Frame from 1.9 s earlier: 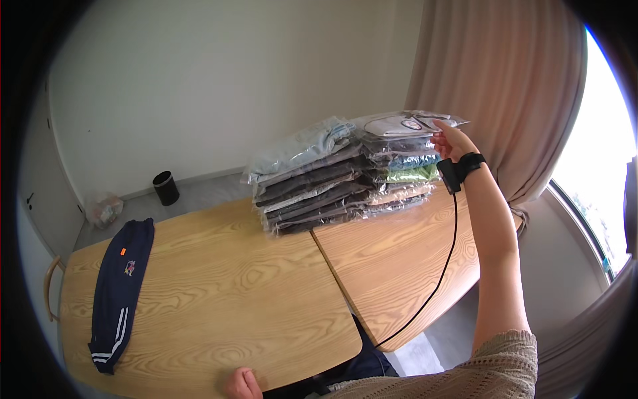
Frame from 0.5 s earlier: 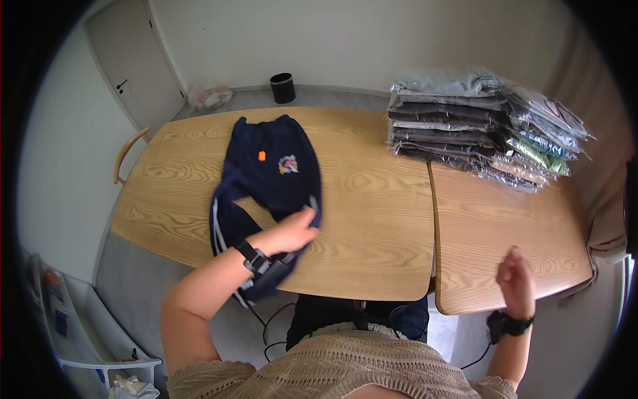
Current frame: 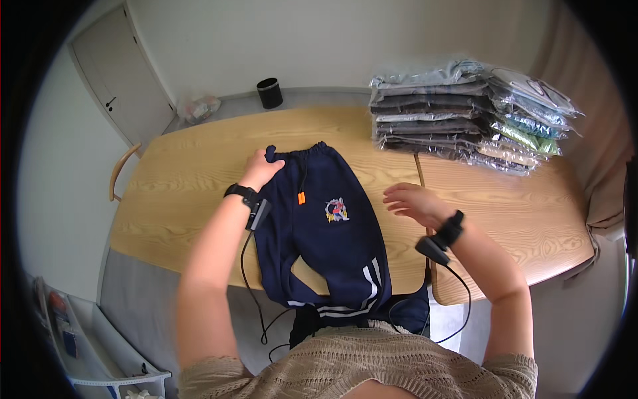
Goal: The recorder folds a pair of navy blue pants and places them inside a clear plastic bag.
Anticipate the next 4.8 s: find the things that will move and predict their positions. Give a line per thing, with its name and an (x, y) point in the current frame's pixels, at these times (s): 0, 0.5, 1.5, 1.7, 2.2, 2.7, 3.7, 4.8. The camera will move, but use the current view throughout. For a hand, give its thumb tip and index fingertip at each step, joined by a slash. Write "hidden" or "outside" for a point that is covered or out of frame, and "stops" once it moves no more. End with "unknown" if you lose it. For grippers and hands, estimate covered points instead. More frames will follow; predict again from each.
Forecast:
navy blue pants: (319, 224) (330, 218) (560, 355) (560, 379) outside (493, 372) (468, 390) (489, 334)
left hand: (283, 162)/(268, 154) (291, 149)/(303, 134) unknown
right hand: (389, 196)/(385, 196) (341, 157)/(356, 158) unknown

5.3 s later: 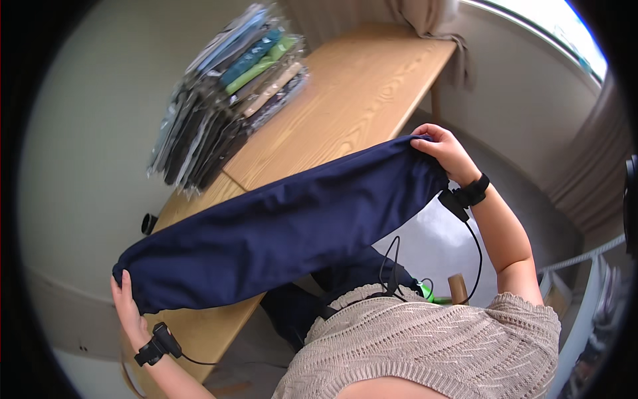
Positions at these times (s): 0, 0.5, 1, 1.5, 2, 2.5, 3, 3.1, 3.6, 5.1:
navy blue pants: (284, 227) (245, 249) (247, 249) (249, 245) (247, 244) (252, 249) (238, 249) (237, 249) (229, 248) (237, 250)
left hand: (121, 271)/(123, 262) (164, 310)/(163, 311) (202, 258)/(202, 253) (200, 250)/(200, 254) (181, 273)/(182, 271) (189, 288)/(184, 289) (250, 299)/(237, 286) (250, 295)/(240, 281) (222, 275)/(224, 278) (234, 289)/(235, 281)
right hand: (412, 141)/(410, 139) (302, 143)/(311, 133) (318, 148)/(330, 151) (325, 148)/(330, 147) (303, 143)/(304, 137) (308, 147)/(314, 143) (322, 192)/(310, 183) (313, 195)/(304, 184) (253, 281)/(247, 270) (346, 165)/(315, 161)

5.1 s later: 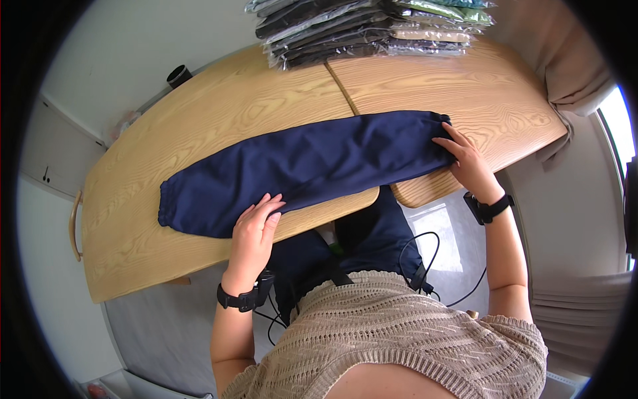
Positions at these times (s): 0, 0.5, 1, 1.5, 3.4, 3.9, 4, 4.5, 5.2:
navy blue pants: (304, 168) (324, 184) (351, 234) (316, 186) (318, 176) (321, 172) (321, 167) (312, 164) (341, 162)
left hand: (277, 214)/(280, 202) (240, 262)/(221, 215) (186, 262)/(185, 252) (178, 166)/(181, 154) (288, 166)/(281, 154) (279, 164)/(265, 147) (280, 159)/(266, 143) (274, 115)/(266, 121) (272, 120)/(266, 122)
right hand: (460, 163)/(439, 136) (470, 193)/(466, 168) (505, 164)/(503, 155) (448, 141)/(450, 126) (377, 146)/(373, 134) (384, 130)/(390, 128) (383, 126)/(389, 126) (382, 123)/(388, 126) (453, 130)/(457, 126)

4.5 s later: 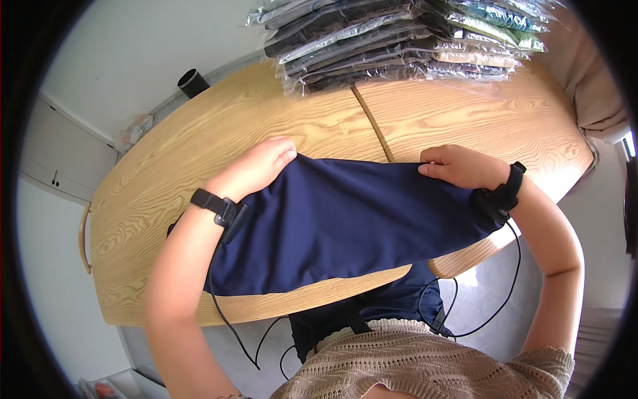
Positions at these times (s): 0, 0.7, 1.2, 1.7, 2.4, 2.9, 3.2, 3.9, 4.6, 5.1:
navy blue pants: (339, 217) (371, 215) (334, 216) (324, 215) (331, 233) (336, 230) (333, 225) (337, 234) (331, 235) (324, 244)
left hand: (294, 154)/(285, 159) (292, 157)/(285, 159) (183, 179)/(186, 163) (200, 228)/(193, 205) (189, 286)/(193, 271) (344, 302)/(332, 271) (334, 270)/(322, 250) (335, 305)/(332, 284) (282, 293)/(277, 282) (250, 282)/(244, 289)
right hand: (421, 173)/(426, 173) (494, 179)/(498, 172) (490, 182)/(492, 167) (488, 175)/(491, 163) (513, 195)/(502, 181) (377, 268)/(368, 255) (366, 257)/(367, 248) (358, 286)/(352, 272) (396, 241)/(396, 238) (397, 237)/(400, 234)

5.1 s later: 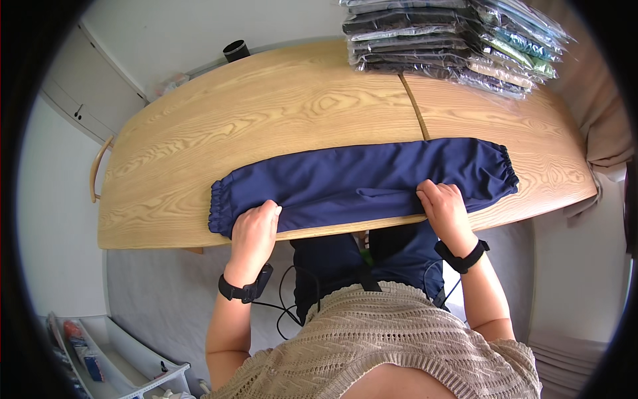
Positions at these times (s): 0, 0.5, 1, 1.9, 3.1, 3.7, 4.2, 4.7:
navy blue pants: (359, 185) (367, 183) (377, 178) (382, 182) (374, 179) (351, 180) (340, 183) (321, 181)
left hand: (279, 211)/(271, 217) (284, 212)/(270, 220) (366, 223)/(367, 197) (372, 234)/(374, 198) (392, 230)/(397, 196) (390, 231)/(389, 208) (392, 230)/(396, 196) (387, 240)/(393, 217)
right hand: (420, 195)/(423, 193) (373, 216)/(359, 199) (380, 206)/(375, 189) (506, 182)/(517, 184) (486, 167)/(490, 148) (389, 198)/(388, 170) (398, 144)/(392, 142) (263, 227)/(258, 182)

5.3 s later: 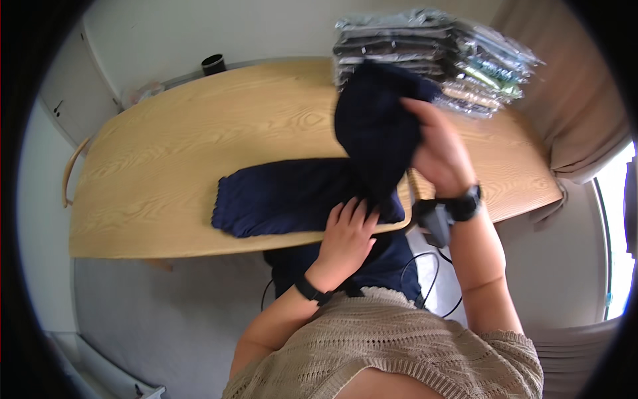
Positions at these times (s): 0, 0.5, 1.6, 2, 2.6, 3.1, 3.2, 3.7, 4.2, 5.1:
navy blue pants: (339, 180) (359, 190) (336, 190) (338, 191) (341, 189) (331, 194) (329, 195) (330, 193) (329, 192) (391, 185)
left hand: (373, 239)/(376, 216) (364, 241)/(374, 209) (364, 242)/(370, 214) (358, 221)/(354, 195) (359, 222)/(355, 197) (214, 214)/(201, 211) (216, 213)/(206, 214) (221, 209)/(208, 208) (218, 209)/(210, 210) (381, 173)/(381, 150)
right hand: (407, 108)/(388, 104) (485, 180)/(476, 173) (363, 206)/(364, 175) (351, 212)/(360, 177) (386, 196)/(385, 172) (340, 210)/(356, 172) (342, 215)/(357, 175) (346, 212)/(358, 177) (340, 212)/(348, 178) (334, 220)/(344, 183)

